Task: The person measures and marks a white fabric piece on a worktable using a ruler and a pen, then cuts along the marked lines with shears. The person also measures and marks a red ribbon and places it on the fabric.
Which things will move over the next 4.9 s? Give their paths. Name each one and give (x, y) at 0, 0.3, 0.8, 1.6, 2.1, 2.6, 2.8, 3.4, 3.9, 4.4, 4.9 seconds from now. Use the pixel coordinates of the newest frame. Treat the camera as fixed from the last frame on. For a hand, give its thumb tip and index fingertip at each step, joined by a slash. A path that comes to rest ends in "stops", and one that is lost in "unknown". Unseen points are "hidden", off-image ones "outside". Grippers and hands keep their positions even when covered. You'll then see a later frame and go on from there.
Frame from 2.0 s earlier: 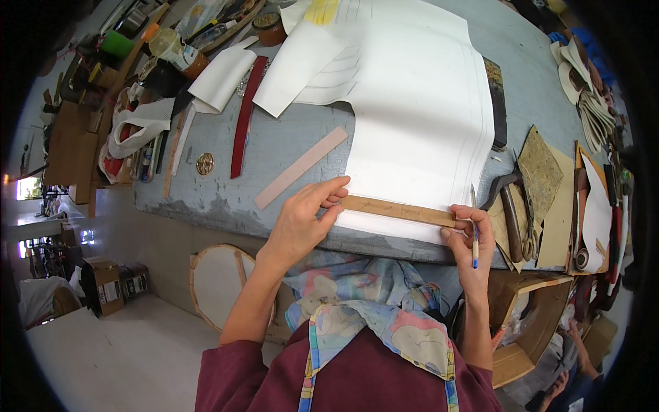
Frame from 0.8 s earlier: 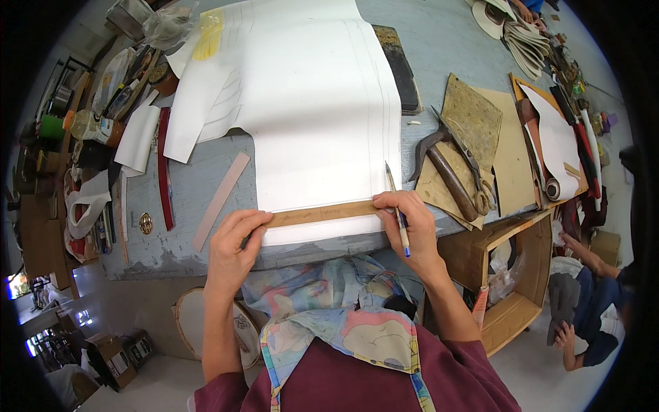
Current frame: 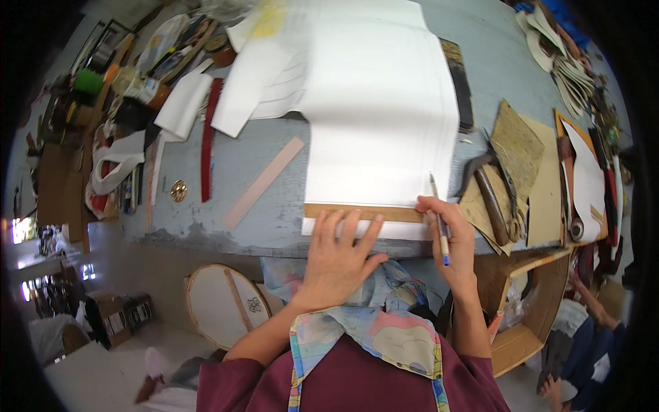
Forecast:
wooden ruler: (364, 212) (356, 213) (355, 213) (369, 213) (372, 214) (373, 215) (369, 215) (379, 193) (386, 176) (390, 168) (391, 141)
ballpoint pen with blue cap: (440, 221) (365, 199) (346, 202) (458, 216) (452, 214) (433, 221) (434, 220) (448, 215) (453, 189) (459, 199) (469, 179)
large white fabric sheet: (371, 103) (371, 103) (371, 103) (371, 103) (371, 103) (371, 103) (371, 103) (371, 103) (371, 103) (360, 109) (335, 106)
left hand: (380, 258)/(381, 218) (384, 262)/(377, 224) (387, 260)/(372, 223) (374, 263)/(383, 218) (373, 262)/(384, 215) (371, 263)/(385, 216) (366, 265)/(384, 219) (357, 267)/(364, 233) (348, 265)/(359, 235) (331, 258)/(325, 229) (300, 224)/(287, 220)
right hand: (426, 212)/(420, 198) (350, 202)/(341, 196) (333, 204)/(329, 201) (436, 212)/(432, 210) (435, 212)/(433, 209) (422, 220)/(421, 211) (420, 220)/(421, 212) (431, 218)/(434, 216) (432, 190)/(435, 187) (440, 184)/(441, 180) (447, 170)/(450, 170)

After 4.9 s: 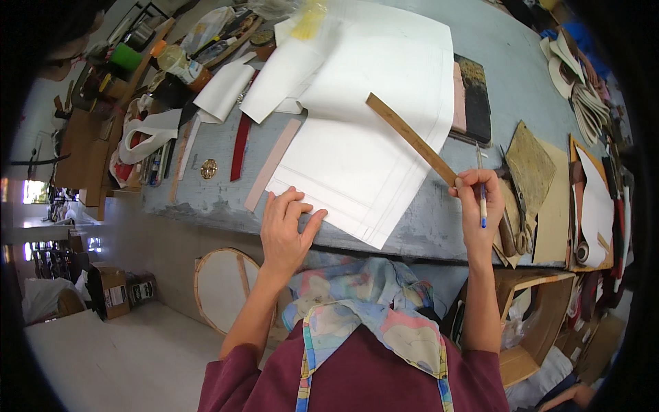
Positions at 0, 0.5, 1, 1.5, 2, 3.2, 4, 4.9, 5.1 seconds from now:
wooden ruler: (415, 140) (410, 137) (386, 153) (430, 102) (447, 140) stops
ballpoint pen with blue cap: (482, 187) (472, 192) (456, 194) (496, 140) (438, 188) (438, 188) (438, 188) (438, 188) hidden
large white fabric sheet: (366, 111) (366, 107) (370, 111) (366, 117) (365, 114) (363, 116) (363, 124) (370, 126) (371, 121)
large metal shears: (518, 204) (518, 204) (518, 204) (518, 204) (518, 204) (519, 204) (436, 269) (449, 280) (466, 276)
left hand: (321, 214)/(309, 209) (321, 213)/(308, 208) (349, 238)/(347, 225) (361, 258)/(370, 246) (335, 252)/(333, 243) (356, 231)/(332, 207) (361, 233)/(341, 210) (382, 241)/(376, 220) (391, 239)/(386, 215)
right hand: (462, 179)/(465, 179) (451, 180)/(456, 182) (435, 180)/(439, 180) (480, 134)/(481, 125) (444, 176)/(438, 159) (526, 243)/(527, 239) (458, 317)/(474, 305) (452, 328)/(466, 320) (463, 323)/(479, 313)

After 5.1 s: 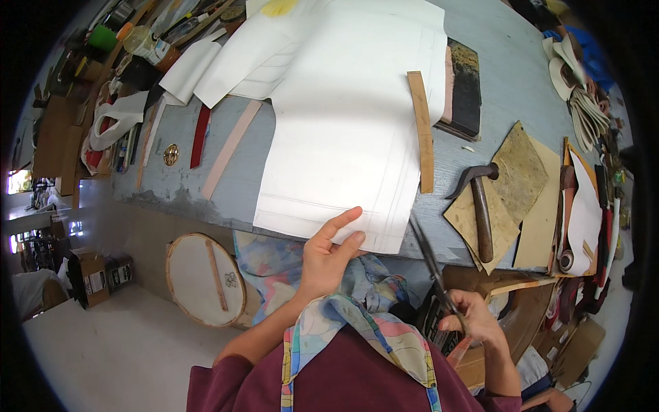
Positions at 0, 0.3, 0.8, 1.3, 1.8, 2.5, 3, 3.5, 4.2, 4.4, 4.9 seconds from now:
large white fabric sheet: (345, 103) (352, 105) (352, 104) (352, 104) (354, 104) (365, 114) (365, 109) stops
large metal shears: (439, 280) (515, 209) (507, 208) (509, 196) (509, 196) (509, 214) (492, 284) (406, 313) (408, 296) stops
left hand: (360, 234)/(355, 207) (382, 252)/(380, 219) (322, 239)/(321, 218) (324, 237)/(325, 219) (347, 257)/(357, 243) (359, 259)/(371, 249) (378, 249)/(391, 241) (378, 248)/(396, 240) unknown
right hand: (433, 326)/(452, 316) (490, 250)/(508, 263) (501, 239)/(512, 241) (449, 189)/(454, 176) (477, 206)/(484, 195) (501, 249)/(508, 236) (466, 305)/(474, 308) (378, 339)/(393, 350) (374, 323)/(388, 334) stops

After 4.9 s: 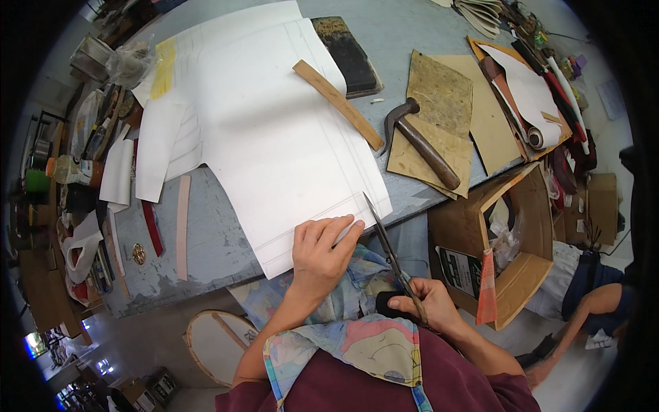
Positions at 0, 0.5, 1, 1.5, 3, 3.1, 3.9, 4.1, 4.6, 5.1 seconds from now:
large white fabric sheet: (268, 124) (265, 133) (234, 153) (233, 154) (227, 161) (227, 162) (226, 161) stops
large metal shears: (391, 260) (388, 269) (332, 276) (319, 261) (307, 260) (307, 260) (288, 259) (283, 261) (275, 261) (263, 260)
left hand: (352, 238)/(359, 222) (329, 254)/(338, 238) (284, 277)/(266, 262) (280, 263)/(248, 253) (279, 265)/(241, 256) (279, 266)/(242, 256) (263, 268)/(227, 260) (263, 269)/(226, 260) (250, 267)/(214, 260) (246, 268)/(211, 261)
right hand: (387, 302)/(414, 305) (410, 303)/(421, 303) (385, 301)/(411, 285) (386, 288)/(410, 264) (380, 280)/(402, 253) (379, 280)/(402, 253) (367, 280)/(391, 247) (361, 283)/(386, 251) (352, 282)/(378, 248) (343, 282)/(368, 247)

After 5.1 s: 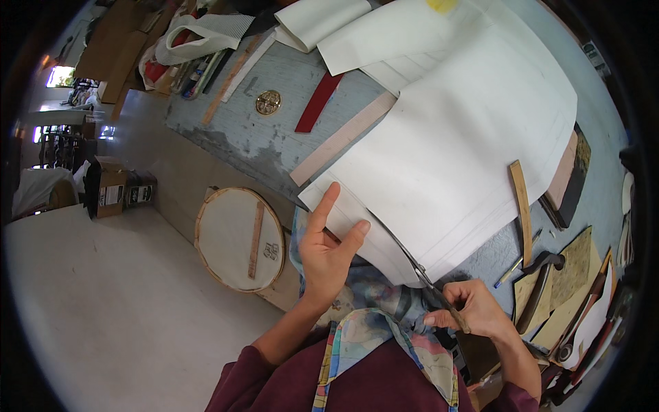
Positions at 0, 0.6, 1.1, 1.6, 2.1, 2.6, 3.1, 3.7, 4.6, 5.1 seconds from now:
large white fabric sheet: (458, 142) (460, 139) (463, 141) (467, 134) (498, 132) stops
large metal shears: (420, 270) (407, 258) (396, 247) (394, 238) (520, 334) (557, 293) (569, 310) (569, 310) (556, 290) (558, 323)
white fabric strip with marked lines: hidden hidden hidden (355, 238) (418, 232) (433, 218) (478, 259) (550, 280) (577, 283) (583, 286)
left hand: (365, 229)/(337, 186) (368, 233)/(332, 185) (370, 233)/(332, 186) (365, 236)/(328, 189) (381, 226)/(367, 182) (410, 204)/(398, 161) (427, 252)/(439, 195) (470, 265)/(499, 237) (528, 323)/(531, 275) (509, 302)/(532, 293)
right hand: (420, 319)/(458, 315) (412, 311)/(451, 307) (402, 301)/(442, 297) (390, 292)/(429, 291) (483, 327)/(507, 332) (534, 305)/(541, 320) (468, 309)/(500, 270) (557, 286)/(559, 271) (550, 283)/(569, 268) (573, 261)/(588, 256)

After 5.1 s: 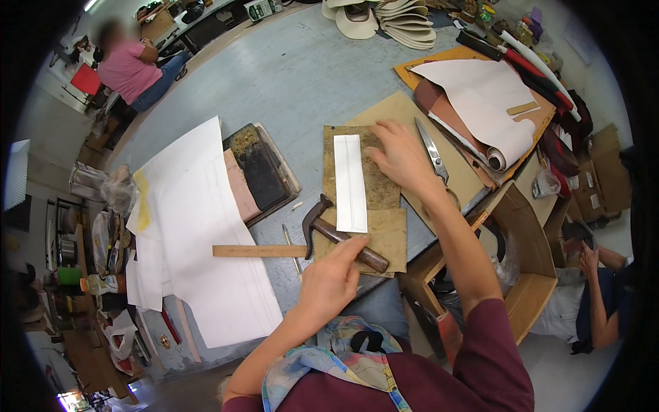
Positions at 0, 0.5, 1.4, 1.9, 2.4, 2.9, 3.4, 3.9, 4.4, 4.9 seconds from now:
wooden ruler: (261, 250) (261, 250) (255, 251) (261, 241) (212, 286) (178, 318) (157, 340) stops
ballpoint pen with blue cap: (293, 255) (293, 255) (306, 266) (330, 247) (206, 297) (145, 318) stops
large white fabric sheet: (194, 235) (194, 235) (194, 235) (194, 235) (194, 235) (194, 235) (211, 246) (221, 227) (213, 219) (213, 219)
cobbler's hammer: (345, 240) (338, 234) (339, 220) (375, 191) (357, 190) (374, 205) stops
worn olive-tan cutting board: (364, 196) (380, 176) (386, 166) stops
pale pink strip: (188, 332) (188, 332) (188, 332) (188, 332) (188, 332) (188, 332) (188, 332) (188, 332) (198, 332) (243, 400)
left hand: (355, 267)/(361, 234) (349, 253)/(373, 231) (296, 257)/(306, 246) (320, 248)/(318, 238) (138, 298)/(132, 282) (148, 315)/(132, 309) (261, 303)/(238, 274) (250, 296)/(232, 277) (208, 340)/(201, 332) (250, 406)/(247, 401)
right hand: (371, 150)/(374, 123) (389, 120)/(394, 108) (360, 234)/(341, 210) (387, 206)/(376, 182) (328, 203)/(321, 185) (315, 237)/(314, 233) (292, 298)/(277, 288) (279, 277)/(268, 245) (282, 271)/(269, 243) (290, 259)/(274, 235)

